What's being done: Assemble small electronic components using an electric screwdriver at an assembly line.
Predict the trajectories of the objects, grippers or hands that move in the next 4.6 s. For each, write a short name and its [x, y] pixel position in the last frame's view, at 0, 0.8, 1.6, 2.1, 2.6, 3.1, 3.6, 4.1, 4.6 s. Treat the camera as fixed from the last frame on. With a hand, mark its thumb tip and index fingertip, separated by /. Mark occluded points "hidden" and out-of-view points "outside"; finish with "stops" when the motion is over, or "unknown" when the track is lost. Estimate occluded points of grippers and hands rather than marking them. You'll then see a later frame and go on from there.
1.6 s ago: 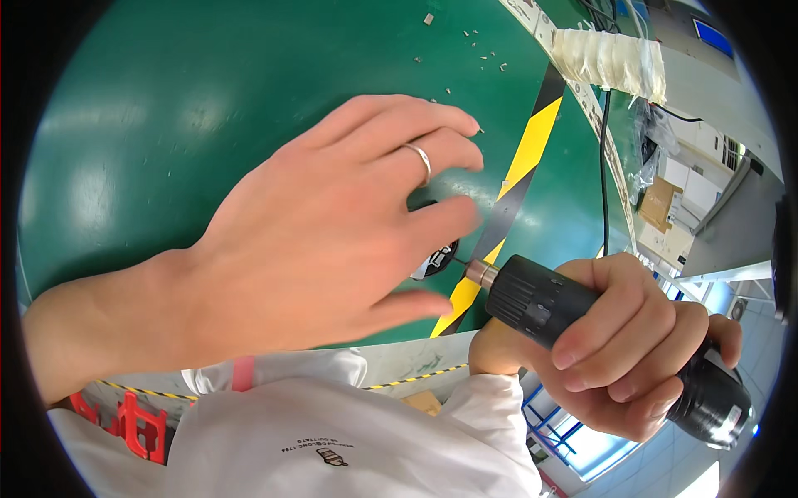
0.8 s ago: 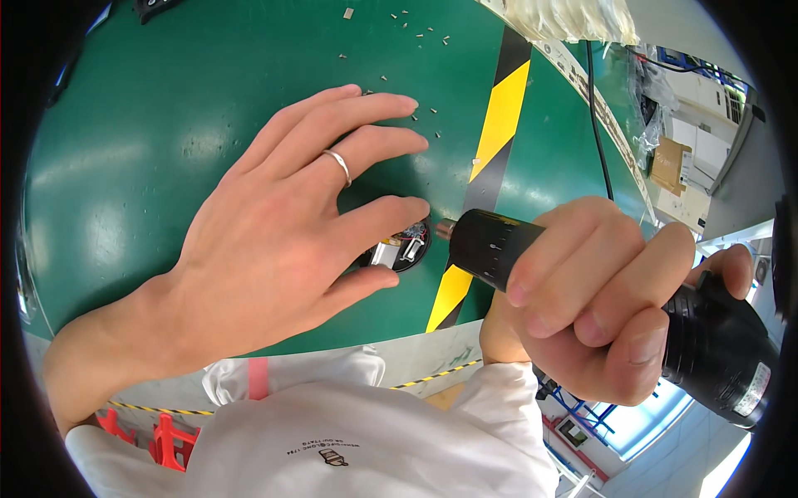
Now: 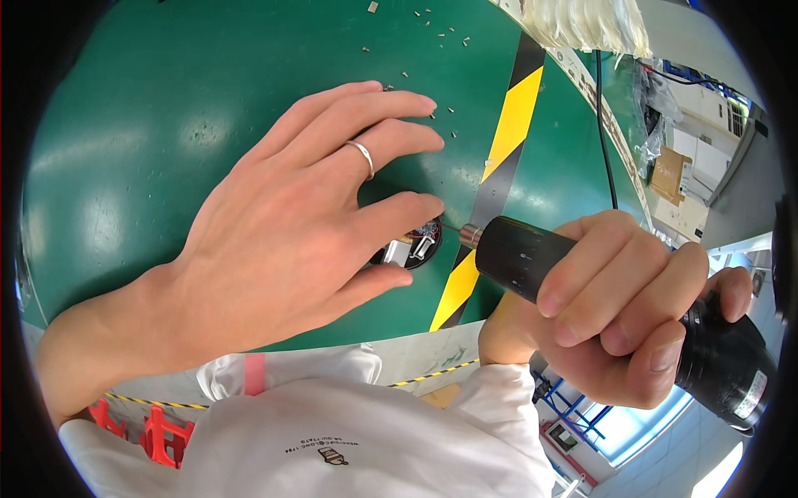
black electric screwdriver: [617, 305] [646, 267] [655, 275] [673, 294] [663, 312] [649, 303] [641, 312] [633, 311] [631, 305]
round black electronic module with battery: hidden hidden hidden [375, 261] [429, 228] stops
left hand: [373, 276]/[414, 217] [380, 281]/[410, 241] unknown
right hand: [663, 376]/[744, 291] [639, 274]/[701, 176] [645, 265]/[687, 199] [664, 290]/[718, 210] [632, 351]/[735, 286] [618, 355]/[731, 280] [615, 364]/[725, 302] [632, 367]/[731, 301] [643, 358]/[739, 287]

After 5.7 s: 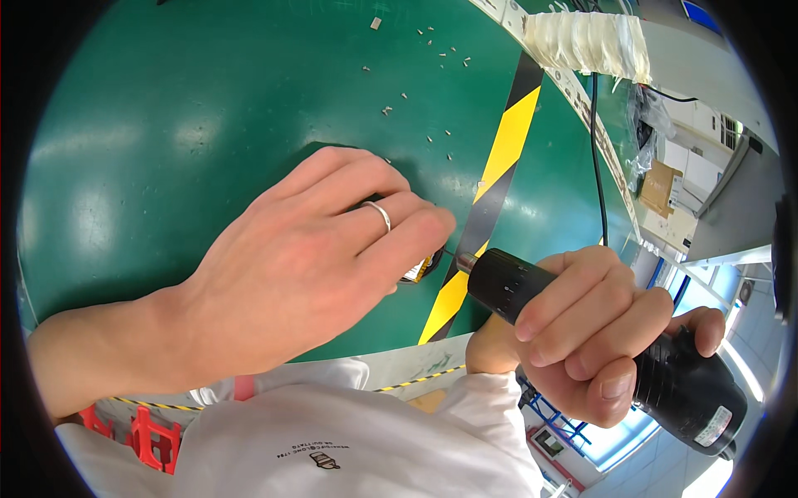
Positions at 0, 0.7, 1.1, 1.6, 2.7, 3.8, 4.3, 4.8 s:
black electric screwdriver: [605, 339] [601, 346] [598, 337] [597, 330] [593, 327] [572, 361] [596, 359] [594, 359]
left hand: [373, 280]/[433, 229] [374, 280]/[430, 230] [375, 284]/[432, 237] [373, 283]/[429, 236] [383, 268]/[421, 226] [370, 286]/[404, 242] [374, 280]/[402, 241] [376, 303]/[416, 252]
right hand: [611, 399]/[719, 328] [620, 405]/[701, 353] [636, 397]/[723, 322] [632, 390]/[718, 323] [638, 394]/[719, 303] [609, 440]/[682, 381] [631, 428]/[702, 371] [596, 425]/[691, 367]

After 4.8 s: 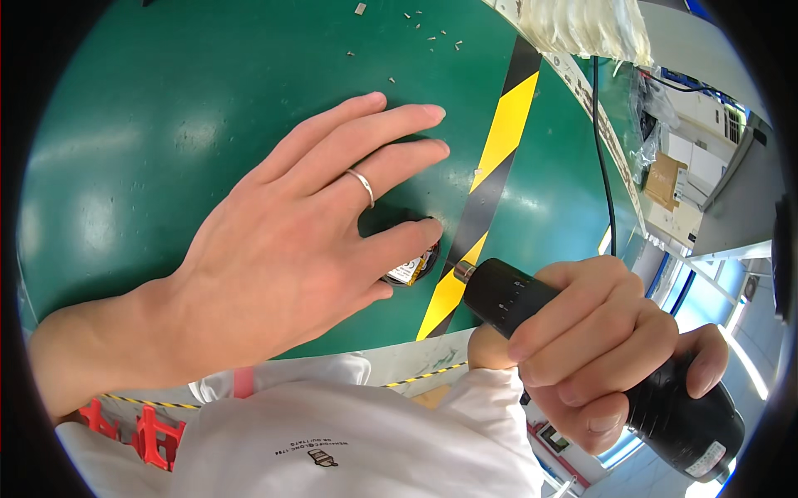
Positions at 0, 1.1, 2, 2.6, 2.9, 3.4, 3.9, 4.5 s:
black electric screwdriver: [598, 356] [587, 357] [597, 350] [639, 288] [621, 270] [636, 294] [651, 325] [647, 354]
round black electronic module with battery: [408, 253] [406, 249] [405, 243] [402, 242] [96, 149] hidden hidden hidden
round black electronic module with battery: hidden hidden hidden hidden hidden hidden [242, 219] [405, 259]
left hand: [371, 295]/[410, 242] [360, 290]/[407, 245] [380, 298]/[409, 256] [367, 291]/[417, 227] [101, 206]/[70, 170] unknown
right hand: [599, 428]/[703, 365] [600, 427]/[693, 367] [634, 433]/[710, 366] [657, 290]/[704, 221] [634, 265]/[668, 207] [633, 288]/[679, 222] [640, 316]/[691, 247] [603, 380]/[716, 311]

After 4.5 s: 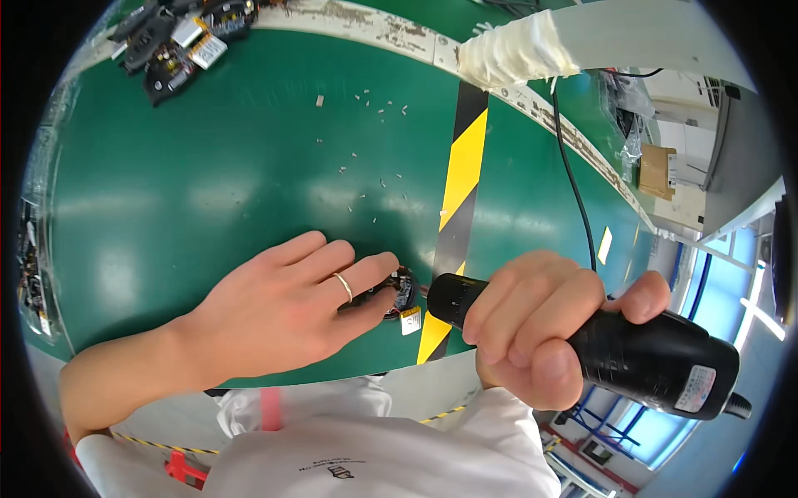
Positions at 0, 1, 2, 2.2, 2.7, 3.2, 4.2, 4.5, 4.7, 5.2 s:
black electric screwdriver: [580, 339] [529, 330] [521, 332] [523, 329] [523, 339] [550, 356] [511, 348] [514, 350] [512, 350] [505, 363]
left hand: [351, 307]/[377, 296] [352, 303]/[371, 294] [352, 297]/[379, 292] [351, 296]/[379, 292] [352, 304]/[380, 293] [365, 325]/[385, 299] [343, 306]/[377, 256] [348, 299]/[376, 253] [345, 299]/[366, 258] [361, 273]/[377, 239]
right hand: [542, 367]/[655, 285] [530, 383]/[627, 306] [521, 400]/[620, 308] [526, 394]/[628, 299] [528, 409]/[624, 333] [601, 434]/[669, 355] [531, 421]/[624, 343] [538, 417]/[630, 338] [533, 416]/[621, 345] [523, 443]/[613, 379]

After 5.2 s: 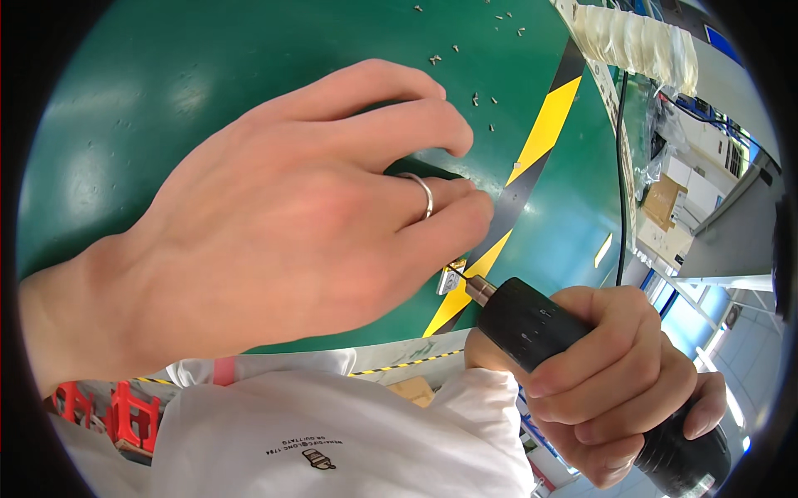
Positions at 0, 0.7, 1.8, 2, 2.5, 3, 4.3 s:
black electric screwdriver: [598, 380] [631, 341] [629, 337] [630, 336] [627, 331] [625, 329] [646, 345]
round black electronic module with battery: [436, 251] [449, 235] [442, 234] [441, 233] [440, 226] [445, 228] hidden
left hand: [411, 214]/[452, 174] [394, 233]/[465, 190] [362, 269]/[416, 238] [362, 269]/[410, 243] [399, 241]/[433, 233] [434, 259]/[463, 246] unknown
right hand: [619, 474]/[701, 413] [681, 413]/[734, 350] [686, 403]/[731, 347] [687, 405]/[740, 339] [686, 395]/[732, 331] [701, 379]/[735, 320] [650, 335]/[701, 290]

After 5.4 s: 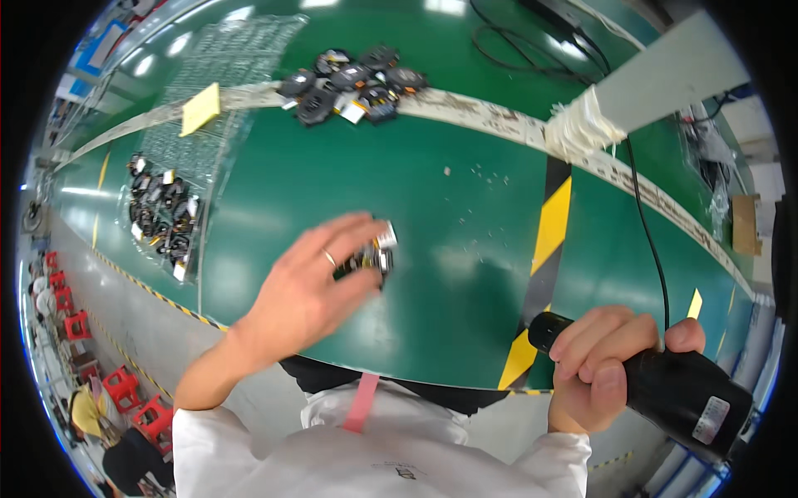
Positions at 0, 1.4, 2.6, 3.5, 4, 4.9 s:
black electric screwdriver: [636, 376] [574, 333] [574, 347] [554, 348] [545, 349] [570, 364]
round black electronic module with battery: [364, 258] [480, 323] [482, 322] [482, 336] [484, 335] [483, 320]
left hand: [364, 291]/[366, 279] [448, 338]/[478, 322] [467, 342]/[475, 325] [455, 355]/[481, 316] [449, 352]/[477, 316] [457, 345]/[471, 308]
right hand: [588, 375]/[684, 330] [573, 367]/[648, 296] [583, 384]/[662, 319] [550, 394]/[622, 324] [552, 393]/[633, 306] [555, 407]/[653, 344]

